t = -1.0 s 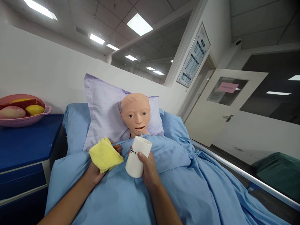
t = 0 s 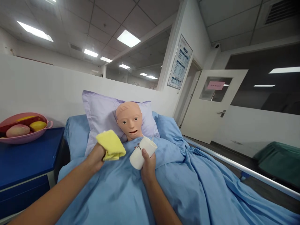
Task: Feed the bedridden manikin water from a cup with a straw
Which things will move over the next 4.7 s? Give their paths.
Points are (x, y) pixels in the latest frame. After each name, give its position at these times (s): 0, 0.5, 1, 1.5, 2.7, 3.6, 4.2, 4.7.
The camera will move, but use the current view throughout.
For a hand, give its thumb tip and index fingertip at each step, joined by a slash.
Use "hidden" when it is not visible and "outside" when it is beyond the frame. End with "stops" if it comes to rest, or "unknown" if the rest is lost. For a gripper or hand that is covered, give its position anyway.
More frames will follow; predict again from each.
yellow cloth: (111, 145) (137, 125) (131, 137) (135, 129) (131, 140) (33, 149) outside (2, 159)
white cup with straw: (142, 153) (144, 153) (143, 153) (144, 153) (143, 153) (105, 146) (34, 142) (32, 141)
left hand: (114, 138)/(116, 142) (141, 132)/(145, 125) (133, 145)/(139, 140) (141, 137)/(146, 135) (126, 145)/(133, 143) (28, 136)/(32, 138) outside outside
right hand: (141, 148)/(142, 144) (145, 146)/(144, 143) (144, 146)/(145, 141) (147, 146)/(146, 141) (144, 147)/(144, 144) (99, 140)/(107, 138) (26, 140)/(44, 133) (22, 144)/(40, 136)

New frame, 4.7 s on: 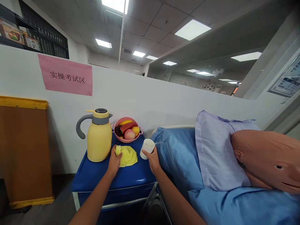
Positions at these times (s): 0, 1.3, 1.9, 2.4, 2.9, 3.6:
left hand: (121, 152)/(116, 145) (121, 154)/(120, 145) (120, 154)/(119, 145) (116, 165)/(116, 159) outside outside
right hand: (143, 150)/(149, 144) (142, 147)/(148, 141) (139, 149)/(147, 142) (148, 191)/(154, 176) outside outside

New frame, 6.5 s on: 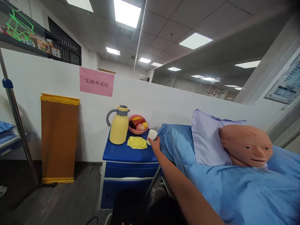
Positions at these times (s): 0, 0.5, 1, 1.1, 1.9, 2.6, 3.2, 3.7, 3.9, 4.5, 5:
white cup with straw: (151, 137) (151, 136) (152, 136) (152, 137) (157, 166) (147, 180) (139, 199) (151, 202) (156, 208) (161, 208) (162, 202)
yellow thermos jug: (119, 126) (119, 126) (119, 126) (119, 126) (119, 128) (101, 125) (92, 138) (108, 147) (112, 147) (118, 148) (123, 149)
right hand: (153, 135)/(154, 134) (148, 134)/(154, 133) (148, 135)/(154, 134) (148, 136)/(154, 135) (152, 164)/(157, 157) (137, 178)/(144, 159) (128, 201)/(136, 179) (143, 201)/(148, 180) (147, 206)/(152, 183) (152, 205)/(156, 184) (155, 200)/(158, 182)

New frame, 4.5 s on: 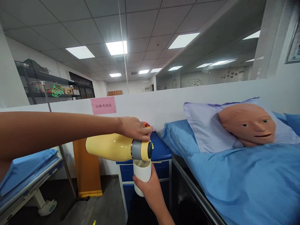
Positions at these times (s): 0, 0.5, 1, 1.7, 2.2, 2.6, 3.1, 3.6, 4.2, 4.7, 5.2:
white cup with straw: (142, 178) (147, 177) (149, 176) (153, 176) (155, 175) (155, 175) (154, 176) (155, 176) (155, 176) (155, 175) (157, 176)
yellow thermos jug: (118, 148) (123, 148) (125, 148) (128, 145) (131, 145) (131, 144) (129, 145) (129, 146) (128, 145) (128, 144) (128, 143)
left hand: (141, 132)/(146, 138) (144, 134)/(147, 140) (147, 133)/(150, 140) (151, 131)/(157, 140) (154, 130)/(159, 139) (155, 130)/(159, 137) (152, 131)/(160, 141) (153, 132)/(155, 136) (151, 131)/(157, 138) (154, 132)/(157, 137) (156, 131)/(158, 135)
right hand: (136, 175)/(142, 165) (141, 175)/(146, 166) (144, 176)/(149, 167) (146, 174)/(153, 164) (149, 173)/(155, 164) (149, 174)/(155, 165) (147, 175)/(153, 165) (148, 173)/(155, 165) (148, 173)/(154, 165) (149, 172)/(156, 163) (151, 172)/(157, 165)

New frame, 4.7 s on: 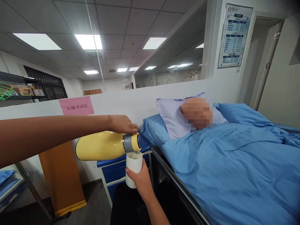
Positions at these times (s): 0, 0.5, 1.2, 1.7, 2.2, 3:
yellow thermos jug: (107, 146) (108, 144) (105, 144) (101, 144) (103, 145) (105, 146)
left hand: (130, 129)/(133, 134) (131, 128)/(133, 132) (128, 127)/(131, 132) (127, 128)/(133, 133) (125, 129)/(135, 136) (131, 132)/(139, 141)

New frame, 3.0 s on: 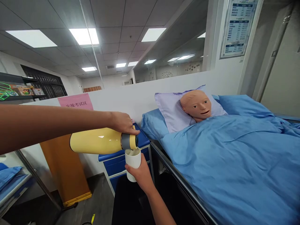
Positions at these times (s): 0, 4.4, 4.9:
yellow thermos jug: (103, 141) (107, 128) (107, 128)
left hand: (128, 126)/(136, 134) (130, 137)/(131, 135) (126, 138)/(128, 136)

